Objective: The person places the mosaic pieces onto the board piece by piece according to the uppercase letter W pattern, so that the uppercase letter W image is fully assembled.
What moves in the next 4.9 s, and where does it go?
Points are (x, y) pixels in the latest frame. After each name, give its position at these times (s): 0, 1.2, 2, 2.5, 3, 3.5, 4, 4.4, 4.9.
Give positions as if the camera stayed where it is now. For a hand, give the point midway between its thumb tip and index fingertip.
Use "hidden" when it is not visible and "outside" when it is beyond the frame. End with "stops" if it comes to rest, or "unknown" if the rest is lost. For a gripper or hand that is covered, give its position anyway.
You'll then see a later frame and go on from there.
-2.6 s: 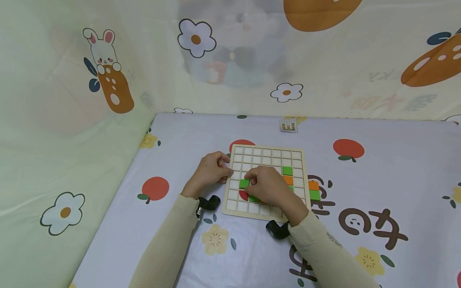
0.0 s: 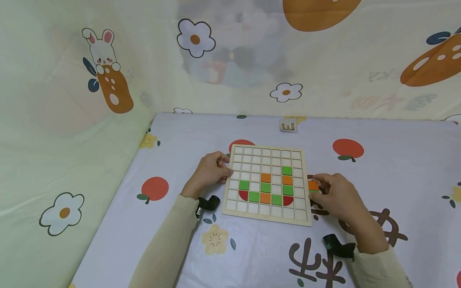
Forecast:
orange square mosaic tile: (313, 186) (314, 188) (313, 186) (310, 183) (305, 180) (287, 177) (272, 175) (265, 175) (254, 173)
right hand: (316, 185) (319, 188) (316, 184) (313, 183) (309, 181) (292, 178) (279, 176) (273, 176) (263, 175)

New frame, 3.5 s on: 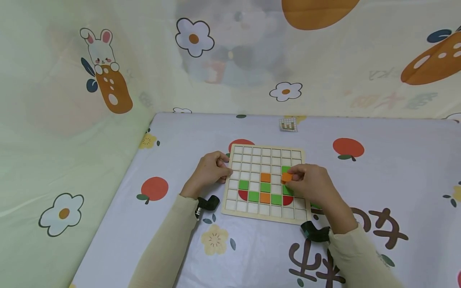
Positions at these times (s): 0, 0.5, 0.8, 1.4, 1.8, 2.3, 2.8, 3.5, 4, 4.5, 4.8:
orange square mosaic tile: (287, 177) (271, 175) (265, 175) (254, 173) (251, 173) (247, 173) stops
right hand: (292, 178) (279, 176) (273, 176) (263, 175) (260, 174) (256, 175) (256, 175) (254, 175) (251, 173) (258, 168) (272, 171)

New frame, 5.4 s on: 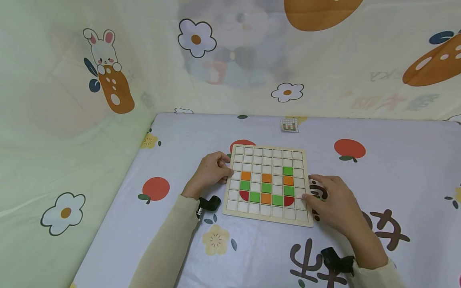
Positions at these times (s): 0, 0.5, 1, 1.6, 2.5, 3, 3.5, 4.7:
green square mosaic tile: (318, 203) (318, 203) (317, 202) (317, 203) (317, 199) (316, 195) (307, 191) (278, 174)
right hand: (311, 185) (325, 201) (322, 202) (322, 200) (323, 199) (322, 196) (313, 191) (283, 175)

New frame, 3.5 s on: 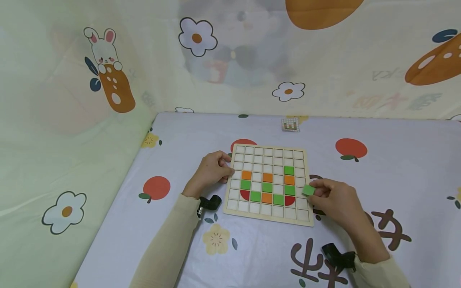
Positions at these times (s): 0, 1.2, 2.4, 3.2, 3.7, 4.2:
green square mosaic tile: (308, 190) (278, 173) (258, 167) (251, 166) stops
right hand: (314, 191) (284, 175) (266, 168) (258, 164) stops

